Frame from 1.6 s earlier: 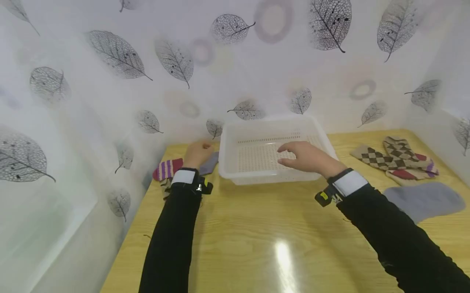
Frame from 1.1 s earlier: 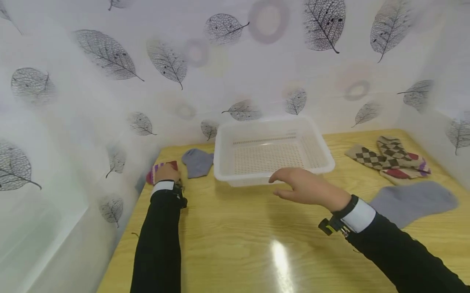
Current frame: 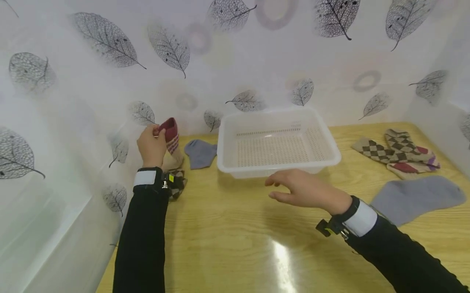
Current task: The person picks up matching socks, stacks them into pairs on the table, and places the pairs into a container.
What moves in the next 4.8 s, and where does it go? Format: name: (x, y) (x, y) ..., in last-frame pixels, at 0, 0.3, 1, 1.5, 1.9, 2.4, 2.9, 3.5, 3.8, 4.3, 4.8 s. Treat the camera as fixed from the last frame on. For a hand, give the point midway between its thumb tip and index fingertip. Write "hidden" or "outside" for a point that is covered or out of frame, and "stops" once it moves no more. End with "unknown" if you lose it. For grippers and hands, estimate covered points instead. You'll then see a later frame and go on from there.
beige sock with purple stripes and maroon cuff: (172, 152) (189, 151) (254, 189) (277, 192) (281, 191) (280, 204) (282, 204) (279, 205) (279, 204) (284, 201) (284, 200)
beige sock with purple stripes and maroon cuff: (415, 167) (415, 167) (415, 167) (415, 167) (415, 167) (415, 167) (415, 167) (415, 167) (415, 167) (415, 167) (423, 153)
left hand: (161, 128) (175, 117) (254, 156) (272, 204) (248, 209) (237, 198) (242, 195) (253, 207) (252, 206) (253, 205) (249, 201)
right hand: (268, 192) (264, 185) (256, 169) (284, 159) (318, 157) (335, 190) (320, 185) (294, 200) (295, 201) (317, 183) (400, 171)

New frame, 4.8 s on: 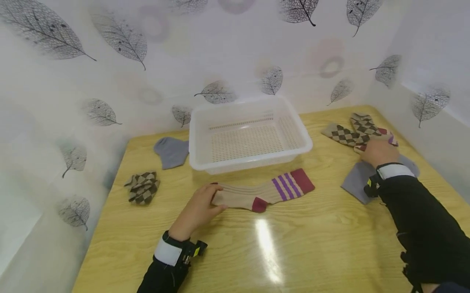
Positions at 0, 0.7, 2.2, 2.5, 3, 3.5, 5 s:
beige sock with purple stripes and maroon cuff: (385, 137) (374, 130) (270, 171) (267, 176) (274, 206) (267, 193) (259, 192)
left hand: (225, 198) (221, 191) (263, 176) (260, 181) (268, 217) (227, 211) (216, 190)
right hand: (365, 154) (376, 132) (276, 168) (265, 179) (267, 172) (303, 159) (302, 179)

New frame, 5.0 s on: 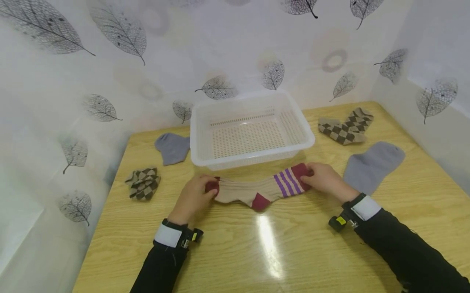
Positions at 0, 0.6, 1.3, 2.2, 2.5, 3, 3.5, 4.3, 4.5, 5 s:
beige sock with purple stripes and maroon cuff: (239, 202) (239, 202) (236, 202) (228, 179) (225, 169) (223, 143) (228, 143) (229, 149) (226, 154) (225, 155)
beige sock with purple stripes and maroon cuff: (259, 190) (259, 189) (259, 190) (256, 176) (252, 154) (246, 132) (246, 135) (247, 142) (247, 147) (247, 147)
left hand: (216, 187) (211, 183) (211, 191) (201, 177) (196, 153) (195, 125) (202, 124) (204, 128) (205, 130) (211, 131)
right hand: (303, 176) (308, 179) (307, 181) (312, 156) (307, 135) (293, 114) (288, 116) (286, 120) (286, 121) (282, 131)

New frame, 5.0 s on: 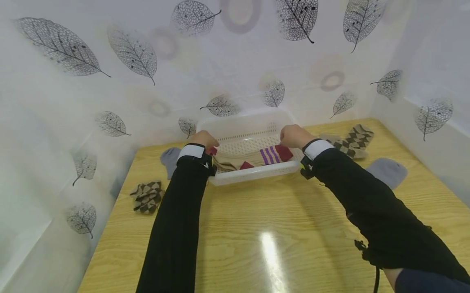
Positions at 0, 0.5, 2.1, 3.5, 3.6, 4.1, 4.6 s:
beige sock with purple stripes and maroon cuff: (228, 168) (224, 169) hidden hidden hidden hidden (223, 158)
beige sock with purple stripes and maroon cuff: (248, 160) (244, 161) hidden (242, 151) (242, 150) (242, 150) (238, 148)
left hand: (215, 144) (225, 153) (235, 170) (230, 158) (230, 158) (233, 150) (185, 134)
right hand: (283, 145) (274, 151) unknown

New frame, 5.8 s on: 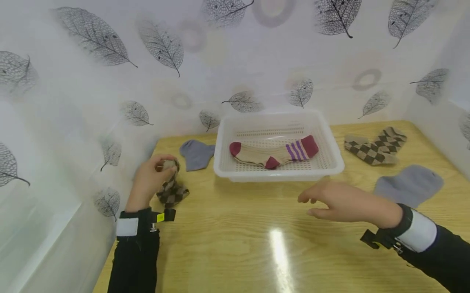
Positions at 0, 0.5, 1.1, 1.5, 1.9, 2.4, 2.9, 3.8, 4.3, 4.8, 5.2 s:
brown argyle sock: (171, 186) (240, 195) (259, 183) (260, 178) (261, 176) (276, 206) (275, 205) (279, 207) (277, 210) stops
left hand: (174, 163) (233, 167) (242, 161) (231, 150) (205, 155) (220, 203) (230, 220) (227, 201) (233, 194) (258, 212) (256, 210)
right hand: (302, 209) (261, 209) (267, 213) (277, 205) (306, 195) (325, 203) (325, 225) (333, 197) (320, 191) (283, 213) (284, 213)

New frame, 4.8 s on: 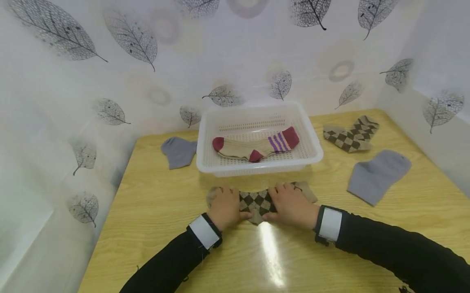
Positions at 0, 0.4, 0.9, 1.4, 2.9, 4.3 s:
brown argyle sock: (352, 137) (352, 137) (352, 137) (352, 137) (334, 138) (261, 170)
left hand: (243, 206) (240, 204) (234, 206) (230, 209) (225, 201) (242, 186)
right hand: (268, 205) (269, 205) (288, 215) (324, 163) (339, 132) (271, 157)

